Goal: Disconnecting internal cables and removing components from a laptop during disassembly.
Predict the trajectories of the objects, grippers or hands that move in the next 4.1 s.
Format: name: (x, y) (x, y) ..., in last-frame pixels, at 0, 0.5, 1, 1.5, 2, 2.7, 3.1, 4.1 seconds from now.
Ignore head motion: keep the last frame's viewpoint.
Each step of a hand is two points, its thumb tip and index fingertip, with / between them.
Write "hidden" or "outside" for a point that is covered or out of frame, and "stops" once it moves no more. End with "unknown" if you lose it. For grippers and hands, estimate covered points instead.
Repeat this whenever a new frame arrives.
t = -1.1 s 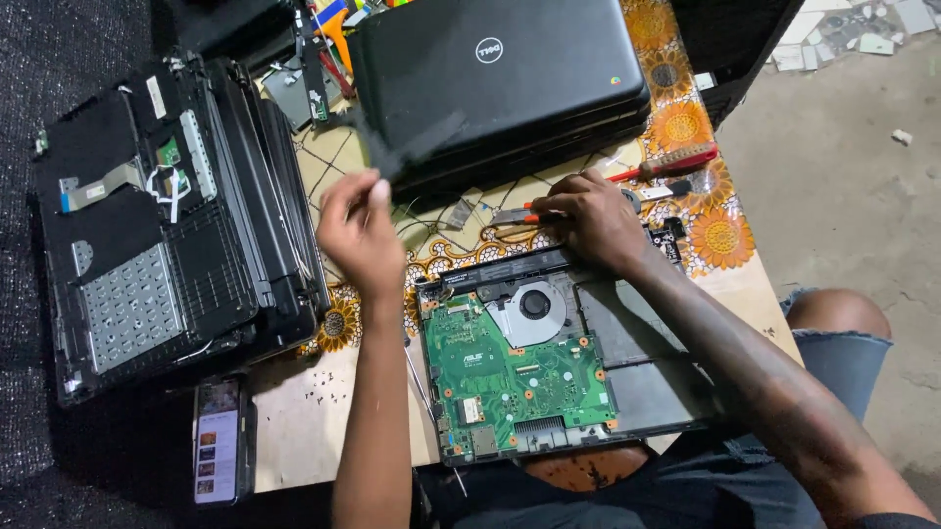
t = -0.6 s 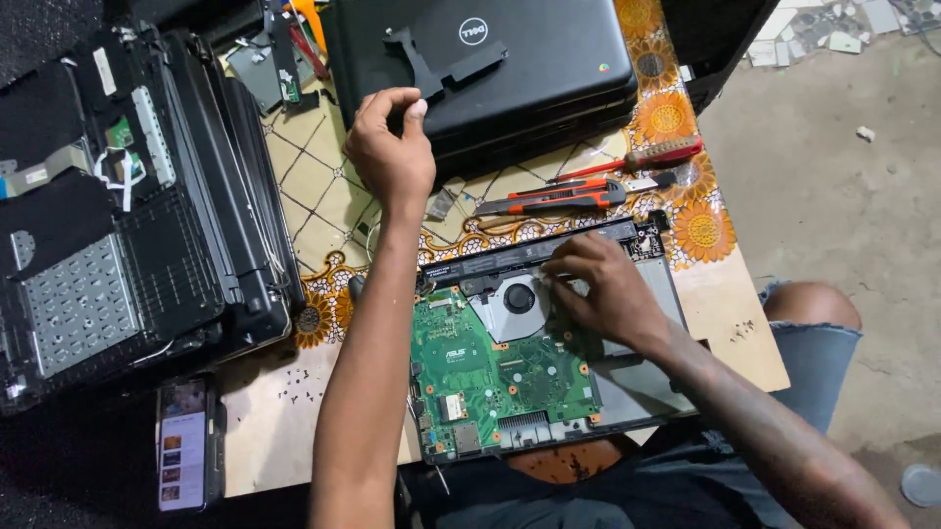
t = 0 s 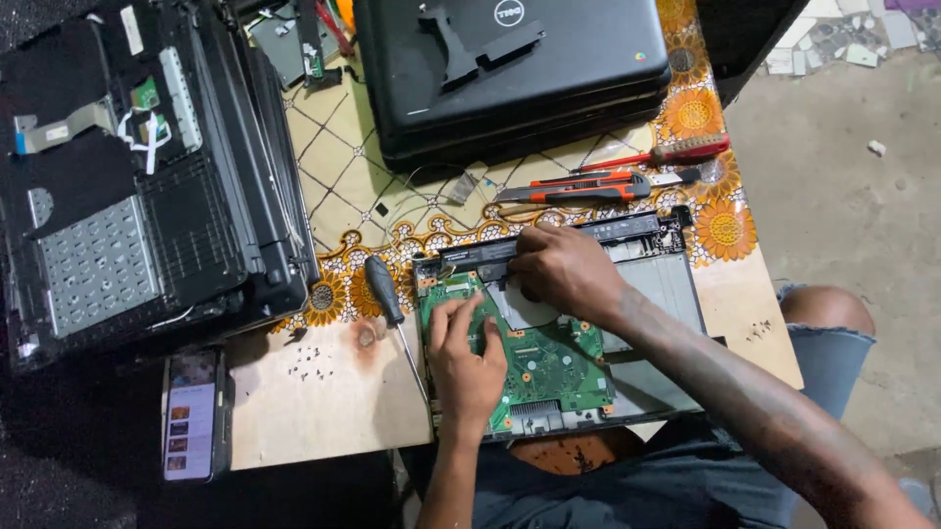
small black plastic bracket: hidden hidden hidden (528, 254) outside (564, 13) (564, 13) hidden
left hand: (487, 318)/(481, 295) (487, 317)/(473, 289) (486, 317)/(476, 289) (486, 318)/(478, 293) (488, 319)/(474, 296) (484, 318)/(475, 294) (465, 329)/(463, 288) (449, 346)/(450, 322)
right hand: (521, 277)/(519, 271) (513, 286)/(519, 263) (516, 281)/(523, 269) (525, 260)/(531, 255) (585, 7)/(595, 3) (534, 246)/(521, 212) (576, 280)/(515, 229) (610, 345)/(616, 327)

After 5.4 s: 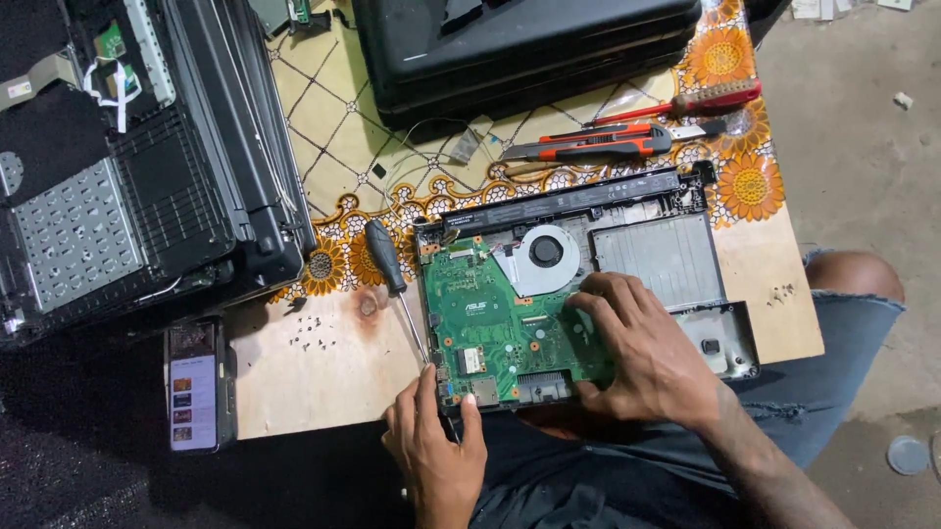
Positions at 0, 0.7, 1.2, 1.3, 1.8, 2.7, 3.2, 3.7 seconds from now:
left hand: (467, 400)/(433, 369) (463, 397)/(428, 367) (452, 399)/(431, 371) (451, 400)/(430, 371) (459, 402)/(430, 373) (444, 394)/(431, 378) (455, 397)/(429, 371) (498, 410)/(443, 342)
right hand: (582, 389)/(572, 301) (576, 387)/(573, 311) (578, 386)/(572, 317) (577, 387)/(572, 318) (577, 389)/(573, 324) (578, 389)/(572, 324) (577, 388)/(574, 322) (582, 393)/(580, 328)

